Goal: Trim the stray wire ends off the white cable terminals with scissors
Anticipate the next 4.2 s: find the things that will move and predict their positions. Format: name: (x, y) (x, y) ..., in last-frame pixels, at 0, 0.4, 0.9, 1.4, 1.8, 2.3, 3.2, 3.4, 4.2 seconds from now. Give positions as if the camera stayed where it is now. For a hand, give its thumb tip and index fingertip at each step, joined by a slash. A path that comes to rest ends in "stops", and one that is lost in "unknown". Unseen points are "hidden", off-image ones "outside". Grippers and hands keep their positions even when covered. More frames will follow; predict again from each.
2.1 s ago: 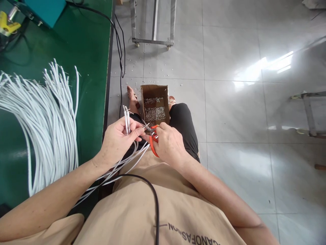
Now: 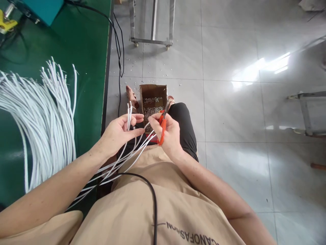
red-handled scissors: (163, 122) (147, 128) (159, 124) (152, 130) (150, 131) (152, 132) (163, 122) stops
left hand: (145, 129)/(140, 123) (147, 134)/(142, 119) (144, 127)/(137, 122) (142, 127)/(133, 123) (143, 127)/(135, 123) (143, 128)/(134, 126) stops
right hand: (150, 119)/(150, 123) (140, 128)/(146, 133) (143, 122)/(141, 124) (146, 130)/(152, 133) (143, 130)/(152, 136) (148, 131)/(155, 136) (146, 123)/(146, 123) stops

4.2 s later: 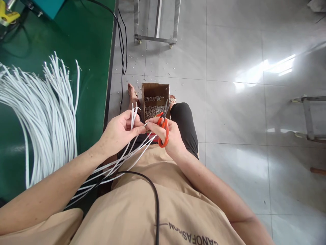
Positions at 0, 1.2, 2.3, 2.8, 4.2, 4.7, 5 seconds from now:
red-handled scissors: (164, 122) (159, 122) (159, 122) (151, 127) (165, 119) (161, 125) (162, 119)
left hand: (147, 128)/(139, 124) (148, 126)/(141, 122) (143, 123)/(132, 119) (142, 123)/(132, 120) (147, 127)/(132, 128) (145, 125)/(131, 124) (145, 122)/(142, 121)
right hand: (148, 123)/(146, 124) (146, 121)/(148, 121) (146, 119)/(147, 122) (147, 127)/(154, 131) (148, 121)/(148, 125) (147, 124)/(151, 128) (147, 115)/(148, 116)

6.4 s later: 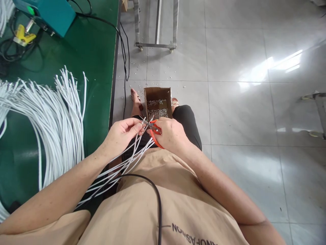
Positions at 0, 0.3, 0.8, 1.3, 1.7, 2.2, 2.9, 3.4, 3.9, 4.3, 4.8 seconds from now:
red-handled scissors: (153, 129) (154, 130) (154, 131) (161, 122) (162, 122) (171, 120) (134, 164) (135, 168) (135, 168) stops
small bunch of white cables: (125, 162) (126, 162) (126, 163) (125, 162) (125, 162) (126, 164) (111, 182) (111, 195) (107, 197) (106, 199) (115, 197)
thick bundle of white cables: (73, 131) (73, 131) (73, 131) (73, 131) (73, 131) (73, 131) (73, 131) (73, 131) (73, 131) (65, 159) (79, 152)
looped pile of white cables: (48, 131) (48, 131) (48, 131) (48, 131) (48, 131) (48, 131) (48, 131) (30, 112) (24, 112) (19, 113) (19, 113)
left hand: (144, 124)/(145, 128) (146, 127)/(146, 127) (143, 126)/(146, 128) (148, 128)/(146, 130) (147, 129)/(146, 131) (144, 125)/(142, 123) (42, 107)/(37, 92) (74, 142)/(60, 139) unknown
right hand: (152, 129)/(157, 134) (153, 130)/(158, 134) (154, 131)/(158, 135) (147, 124)/(147, 125) (148, 123)/(145, 123) (157, 117)/(158, 125) (135, 168)/(137, 164) (138, 171)/(139, 168) (139, 171)/(140, 167) (140, 170)/(140, 168) (141, 171)/(142, 167)

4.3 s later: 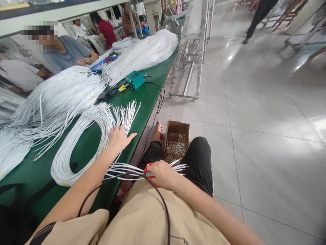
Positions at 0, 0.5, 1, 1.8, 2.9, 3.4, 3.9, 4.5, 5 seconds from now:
red-handled scissors: (148, 171) (149, 173) (149, 173) (178, 146) (190, 135) (181, 145) (180, 146) (179, 147) (188, 146)
small bunch of white cables: (130, 171) (135, 172) (138, 171) (159, 160) stops
thick bundle of white cables: (119, 139) (126, 138) (134, 141) (161, 134) (156, 141) (153, 145) stops
left hand: (135, 134)/(125, 127) (141, 136)/(126, 122) (140, 139)/(141, 139) (172, 132)/(171, 131) (178, 136)/(175, 136) (175, 138)/(173, 136) stops
right hand: (150, 176)/(150, 175) (151, 177)/(151, 176) (150, 177)/(148, 174) (176, 145)/(180, 150) (183, 129)/(182, 138) (176, 143)/(183, 152) (174, 144)/(180, 151) (176, 145)/(181, 153) (180, 141)/(181, 146)

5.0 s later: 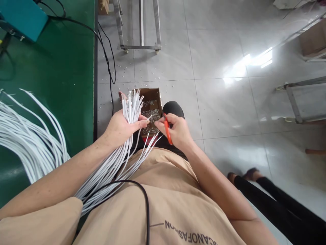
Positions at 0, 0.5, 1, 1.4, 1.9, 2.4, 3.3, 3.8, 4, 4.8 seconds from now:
red-handled scissors: (166, 126) (164, 118) (163, 118) (159, 121) (163, 118) (163, 116) (154, 128) (154, 127) (154, 127) (164, 116)
right hand: (155, 123)/(158, 127) (149, 117)/(151, 121) (150, 117)/(150, 119) (150, 120)/(151, 121) (152, 113)/(151, 116) (149, 116)/(147, 117) (152, 126)/(157, 131) (150, 126)/(157, 132) (149, 126)/(157, 132) (150, 116)/(148, 118)

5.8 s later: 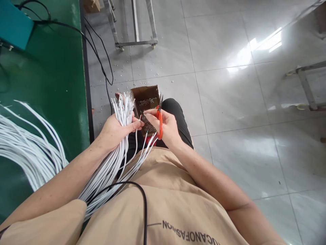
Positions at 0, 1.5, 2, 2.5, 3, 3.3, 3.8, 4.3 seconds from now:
red-handled scissors: (159, 117) (154, 125) (149, 127) (150, 127) (158, 118) (158, 117) (142, 134) (163, 113)
right hand: (146, 115)/(145, 118) (146, 124)/(153, 129) (145, 127)/(153, 132) (146, 128)/(154, 133) (143, 117)/(140, 116) (142, 116)/(145, 122) (140, 129)/(144, 133) (151, 112)/(149, 109)

